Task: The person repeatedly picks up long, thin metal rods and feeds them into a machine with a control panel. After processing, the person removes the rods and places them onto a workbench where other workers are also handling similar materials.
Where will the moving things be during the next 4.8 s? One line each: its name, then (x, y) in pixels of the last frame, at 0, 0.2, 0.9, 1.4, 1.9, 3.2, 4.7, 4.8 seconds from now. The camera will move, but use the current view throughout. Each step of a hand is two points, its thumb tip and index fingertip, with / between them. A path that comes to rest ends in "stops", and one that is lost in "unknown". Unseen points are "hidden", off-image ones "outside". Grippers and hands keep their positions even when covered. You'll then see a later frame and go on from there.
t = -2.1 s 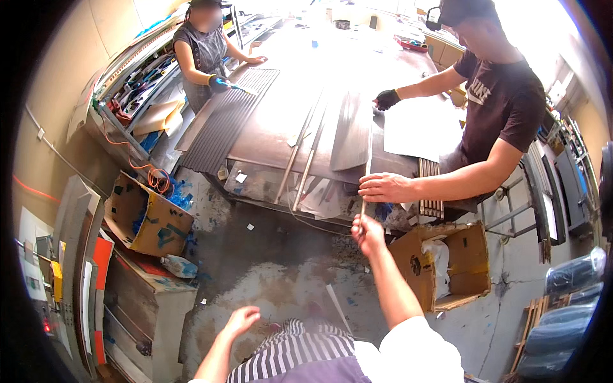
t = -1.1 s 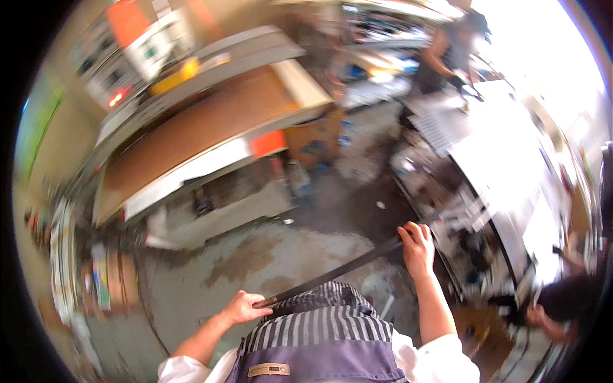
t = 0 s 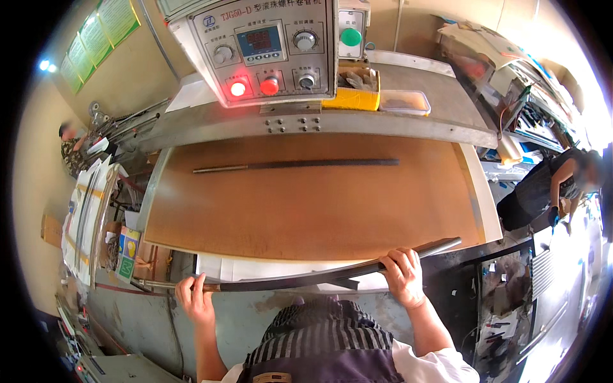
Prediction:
metal rod with black sheet wrap: (306, 280) (289, 245) (289, 149) (295, 142) (295, 142) hidden hidden hidden
metal rod with black sheet wrap: (297, 164) (297, 164) (297, 164) (295, 175) (299, 217) (287, 222) (515, 369) (520, 375)
left hand: (209, 290)/(202, 280) (201, 264)/(195, 255) (238, 164)/(235, 156) (234, 179)/(225, 167) (264, 232)/(263, 216) (273, 235)/(264, 217) outside outside
right hand: (385, 272)/(383, 256) (369, 251)/(364, 238) (334, 155)/(337, 152) (327, 186)/(336, 174) (336, 210)/(343, 199) (341, 276)/(344, 254) outside outside

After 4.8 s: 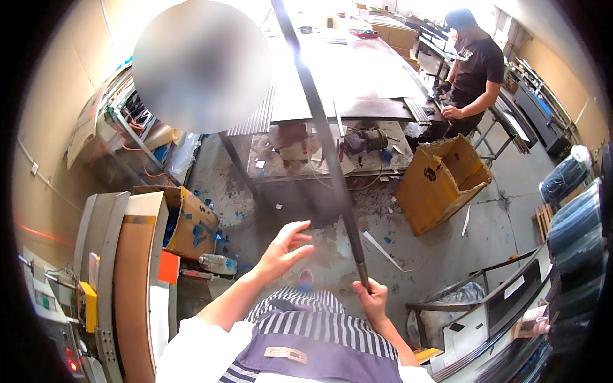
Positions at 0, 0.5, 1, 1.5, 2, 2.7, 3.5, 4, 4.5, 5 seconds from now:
metal rod with black sheet wrap: (327, 144) (372, 149) (365, 125) (341, 98) (340, 106) stops
left hand: (310, 248)/(309, 225) (253, 253)/(249, 252) (271, 274)/(268, 275) (304, 262)/(298, 265) (308, 275)/(303, 276) (307, 319)/(302, 319) (308, 301)/(303, 302) (315, 286)/(310, 286) (326, 287)/(319, 288) (323, 291)/(317, 292)
right hand: (355, 283)/(356, 289) (385, 241)/(385, 256) (381, 181)/(383, 193) (347, 133)/(349, 134) (369, 215)/(371, 216) (393, 249)/(393, 248) (391, 236)/(390, 235) (403, 234)/(402, 234) (407, 235)/(406, 235) (401, 233)/(401, 233)

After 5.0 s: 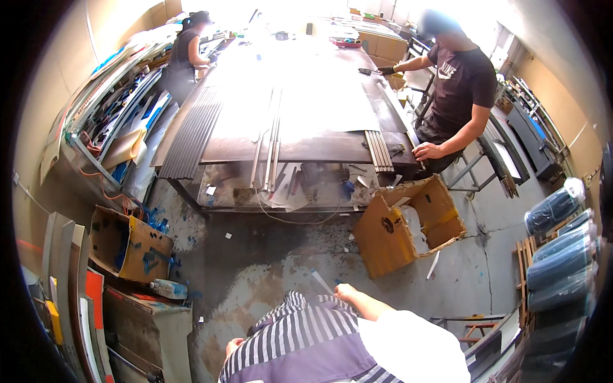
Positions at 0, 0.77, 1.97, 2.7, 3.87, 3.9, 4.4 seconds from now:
metal rod with black sheet wrap: hidden hidden (331, 143) (300, 202) outside outside outside
left hand: (245, 342)/(242, 340) (246, 341)/(242, 340) (259, 336)/(257, 334) (289, 263)/(283, 273) unknown
right hand: (335, 296)/(336, 295) (336, 293)/(336, 292) (329, 177)/(331, 178) (296, 286)/(292, 278) (118, 352)/(109, 351) (116, 353)/(107, 351) (98, 353)/(91, 352)

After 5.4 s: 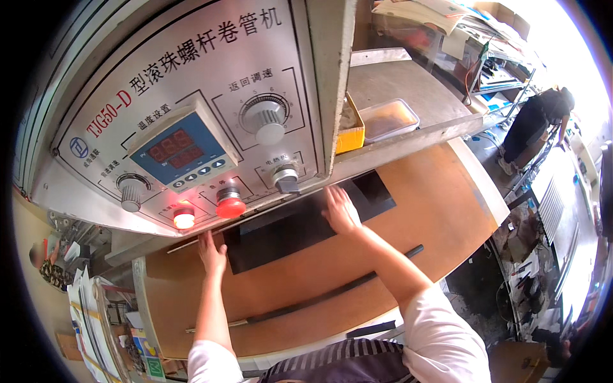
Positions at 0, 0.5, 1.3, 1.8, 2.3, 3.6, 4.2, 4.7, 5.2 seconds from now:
metal rod with black sheet wrap: (311, 301) (318, 313) (305, 315) (293, 317) (338, 327) (542, 324) (552, 313) (560, 273) (559, 267)
left hand: (223, 245)/(209, 230) (277, 309)/(267, 297) (272, 307)/(266, 298) (260, 325)/(242, 306) (247, 377)/(251, 370) (533, 340)/(531, 341) (514, 310)/(513, 305) (499, 321)/(495, 315) (466, 357)/(461, 352)
right hand: (324, 208)/(326, 189) (355, 279)/(357, 256) (373, 343)/(367, 333) (366, 348)/(362, 339) (353, 309)/(339, 310) (521, 354)/(520, 345) (527, 350)/(523, 354) (547, 303)/(543, 307) (498, 351)/(498, 352)

